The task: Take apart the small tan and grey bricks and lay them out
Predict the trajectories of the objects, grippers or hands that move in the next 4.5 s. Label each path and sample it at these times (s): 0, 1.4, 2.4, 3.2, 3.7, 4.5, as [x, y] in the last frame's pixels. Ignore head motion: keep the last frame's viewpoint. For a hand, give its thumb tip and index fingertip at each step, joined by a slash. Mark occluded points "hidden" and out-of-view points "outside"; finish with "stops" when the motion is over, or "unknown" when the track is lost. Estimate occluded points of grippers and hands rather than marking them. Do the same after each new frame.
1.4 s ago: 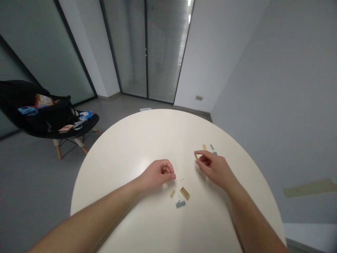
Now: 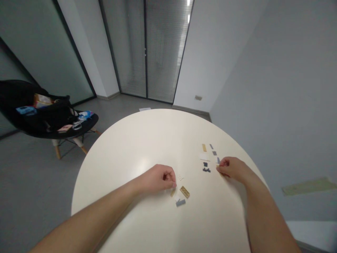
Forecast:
wide tan plate brick: [185, 192] [185, 172] [186, 155] [191, 147] stops
flat grey brick: [181, 202] [181, 202] [181, 202] [181, 202] [180, 202] [179, 194]
left hand: [175, 185]/[173, 185] [176, 185]/[175, 181] [173, 173]/[176, 169] [179, 187]/[179, 184] [183, 213]/[182, 199] [179, 196]/[180, 196]
right hand: [218, 169]/[222, 170] [183, 176]/[184, 174] [186, 159]/[187, 160] [190, 154]/[192, 149] stops

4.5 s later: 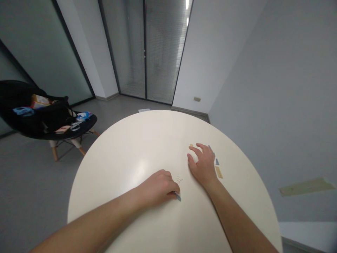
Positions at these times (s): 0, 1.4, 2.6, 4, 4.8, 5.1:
flat grey brick: [178, 196] [173, 168] [196, 152] [194, 148] stops
small white brick: [175, 198] [175, 198] [175, 198] [175, 198] [187, 176] [190, 160]
left hand: [178, 198]/[178, 198] [171, 168]/[169, 165] [172, 170]/[172, 170] [171, 172]/[172, 174] [172, 209]/[173, 197] [173, 202]/[173, 195]
right hand: [191, 154]/[190, 148] [177, 171]/[174, 170] [197, 155]/[196, 155] [188, 167]/[188, 168] [188, 178]/[188, 178] [192, 161]/[190, 161]

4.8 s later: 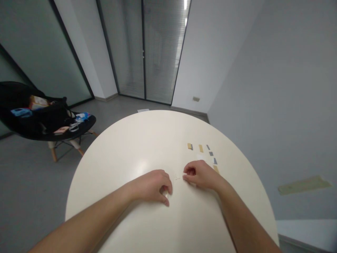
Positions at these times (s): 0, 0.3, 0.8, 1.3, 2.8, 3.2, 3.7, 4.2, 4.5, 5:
small white brick: [185, 175] [188, 160] [196, 151] [194, 152] [195, 149] stops
short narrow tan brick: [167, 195] hidden hidden hidden hidden [170, 189] [170, 190] [171, 184] [169, 172] [171, 169]
left hand: [170, 208]/[171, 196] [171, 201]/[171, 194] [172, 200]/[171, 194] [172, 200]/[171, 194] [172, 200]/[171, 194] [171, 199]/[174, 190] [170, 199]/[173, 189] [172, 183]/[172, 188] [170, 166]/[168, 172] [171, 165]/[168, 171]
right hand: [186, 177]/[186, 177] [190, 160]/[188, 161] [196, 151]/[195, 152] [192, 153]/[192, 157] [195, 152]/[195, 153] [195, 153]/[196, 143] [195, 153]/[195, 144] [189, 155]/[186, 150] [176, 171]/[176, 167] [173, 172]/[173, 170]

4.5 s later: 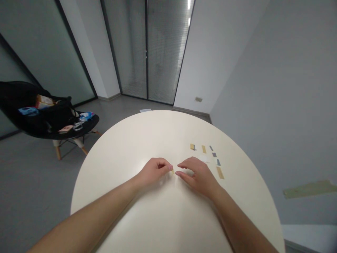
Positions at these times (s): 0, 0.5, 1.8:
short narrow tan brick: [172, 172] [174, 169] [192, 154]
right hand: [179, 172]/[179, 167] [176, 172]/[176, 171] [191, 156]/[191, 153]

